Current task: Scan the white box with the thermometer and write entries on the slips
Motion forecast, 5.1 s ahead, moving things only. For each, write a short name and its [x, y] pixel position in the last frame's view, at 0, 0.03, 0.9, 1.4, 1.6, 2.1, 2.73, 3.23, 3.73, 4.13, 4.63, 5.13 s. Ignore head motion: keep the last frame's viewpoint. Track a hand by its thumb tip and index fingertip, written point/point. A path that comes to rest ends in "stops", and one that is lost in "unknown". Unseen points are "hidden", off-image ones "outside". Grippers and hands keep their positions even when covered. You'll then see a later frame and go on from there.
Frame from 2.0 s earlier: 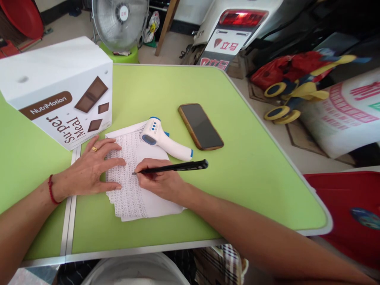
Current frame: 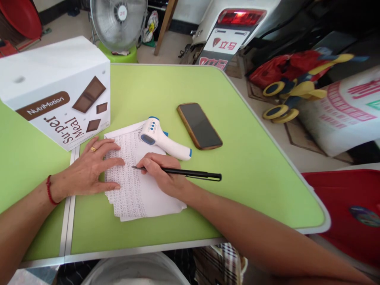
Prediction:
white NutriMotion box: [57, 93] [57, 93] [57, 93] [57, 93] [57, 93] [57, 93] [57, 93] [57, 93] [54, 96] [55, 90] [99, 119] [99, 115]
white and blue infrared thermometer: [163, 140] [163, 140] [163, 140] [163, 140] [163, 140] [163, 140] [163, 140] [163, 140] [156, 136] [157, 131] [155, 160] [145, 163]
black pen: [177, 172] [177, 172] [173, 177] [174, 174] [176, 173] [177, 177] [180, 182] [156, 184] stops
left hand: [121, 186]/[123, 165] [121, 186]/[123, 165] [120, 185]/[123, 165] [121, 186]/[123, 165] [121, 186]/[123, 165] [121, 186]/[123, 165] [120, 184]/[124, 165] [117, 178]/[123, 161] [78, 121]/[42, 92] [78, 130]/[60, 108] [100, 147]/[90, 128] [100, 145]/[91, 130]
right hand: [142, 161]/[138, 171] [142, 160]/[138, 171] [136, 166]/[139, 180] [139, 164]/[138, 177] [140, 162]/[140, 176] [141, 163]/[143, 178] [143, 161]/[143, 175] [150, 160]/[140, 159] [156, 143]/[164, 136] [155, 143]/[159, 133] [155, 186]/[147, 179] [148, 186]/[140, 182]

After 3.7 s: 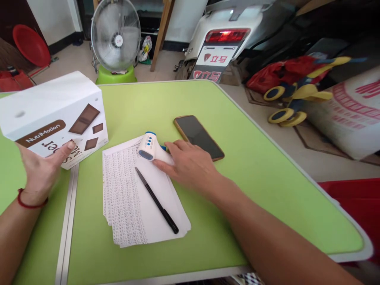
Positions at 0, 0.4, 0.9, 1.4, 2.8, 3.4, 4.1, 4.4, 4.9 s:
white NutriMotion box: [56, 120] [58, 115] [97, 139] [97, 135] [98, 135] [98, 135] [92, 130] [63, 113] [68, 116]
white and blue infrared thermometer: [156, 150] [156, 146] [152, 181] [141, 183] [137, 186] [135, 188] [137, 184] [149, 155] [150, 154]
left hand: [78, 143]/[45, 119] [78, 151]/[61, 131] [98, 168]/[89, 148] [97, 166]/[90, 150] [96, 167]/[91, 155] [97, 167]/[91, 154] [94, 166]/[85, 146] [82, 152]/[61, 130] [85, 153]/[60, 128]
right hand: [156, 159]/[164, 150] [155, 159]/[158, 149] [151, 211]/[145, 200] [144, 211]/[138, 204] [135, 213]/[135, 209] [134, 216]/[137, 210] [139, 211]/[134, 198] [149, 169]/[149, 155] [151, 163]/[156, 149]

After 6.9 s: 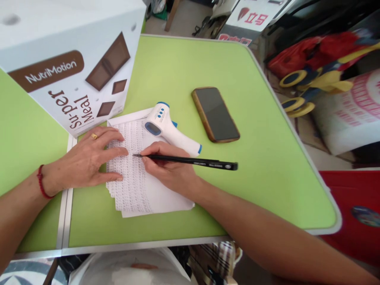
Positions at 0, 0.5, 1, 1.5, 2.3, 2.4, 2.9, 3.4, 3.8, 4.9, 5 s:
white NutriMotion box: [74, 62] [74, 62] [74, 62] [74, 62] [74, 62] [74, 62] [74, 62] [74, 62] [74, 62] [57, 59] [65, 63]
white and blue infrared thermometer: [170, 130] [170, 130] [170, 130] [170, 130] [170, 130] [170, 130] [170, 130] [170, 130] [170, 130] [168, 120] [202, 126]
black pen: [186, 160] [187, 157] [185, 159] [186, 160] [188, 159] [191, 157] [191, 155] [187, 177] [156, 173] [156, 169] [156, 169]
left hand: [124, 177]/[127, 154] [124, 177]/[126, 154] [124, 177]/[126, 154] [124, 176]/[127, 155] [123, 176]/[127, 154] [123, 177]/[127, 154] [123, 177]/[127, 155] [123, 176]/[126, 154] [122, 176]/[126, 154] [83, 118]/[62, 93] [85, 121]/[76, 100]
right hand: [145, 158]/[141, 160] [145, 158]/[142, 160] [144, 159]/[142, 162] [146, 158]/[143, 160] [147, 158]/[144, 161] [148, 157]/[145, 160] [149, 159]/[148, 163] [148, 158]/[141, 161] [149, 153]/[139, 149] [159, 143]/[167, 121] [161, 161]/[164, 134]

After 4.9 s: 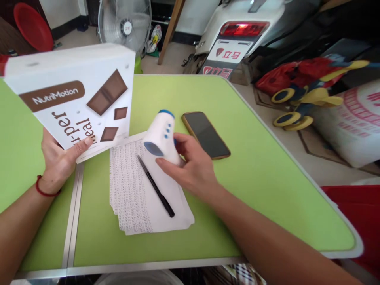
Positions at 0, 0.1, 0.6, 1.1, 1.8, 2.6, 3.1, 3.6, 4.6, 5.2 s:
white NutriMotion box: [76, 100] [82, 103] [112, 124] [113, 124] [114, 124] [75, 101] [73, 99] [70, 97] stops
white and blue infrared thermometer: [163, 141] [187, 148] [148, 180] [145, 181] [145, 181] [161, 143] [162, 143] [171, 147] stops
black pen: [156, 187] [156, 187] [156, 187] [156, 187] [156, 187] [156, 187] [156, 187] [160, 178] [181, 174] [180, 177]
left hand: [92, 141]/[77, 122] [94, 143]/[87, 126] [111, 152]/[104, 140] [113, 152]/[105, 141] [114, 152]/[106, 141] [90, 135]/[71, 118] unknown
right hand: [158, 161]/[164, 141] [159, 178]/[161, 153] [143, 208]/[140, 199] [136, 206]/[135, 200] [135, 208]/[137, 199] [161, 157]/[161, 140] [163, 152]/[164, 140] [158, 165]/[143, 161] [147, 174]/[142, 174] [147, 177]/[142, 178]

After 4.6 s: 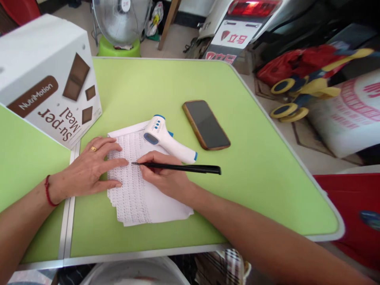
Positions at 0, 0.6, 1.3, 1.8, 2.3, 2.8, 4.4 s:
black pen: [177, 167] [176, 170] [177, 167] [179, 166] [180, 169] [184, 163] [181, 164]

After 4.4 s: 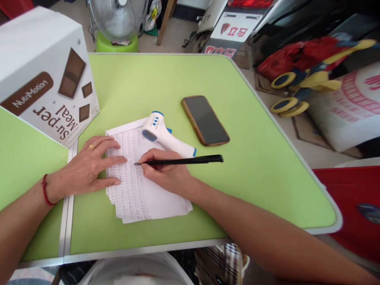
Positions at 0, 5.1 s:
white and blue infrared thermometer: [165, 136] [156, 128]
black pen: [179, 161] [143, 173]
right hand: [143, 165]/[140, 167] [159, 140]/[161, 128]

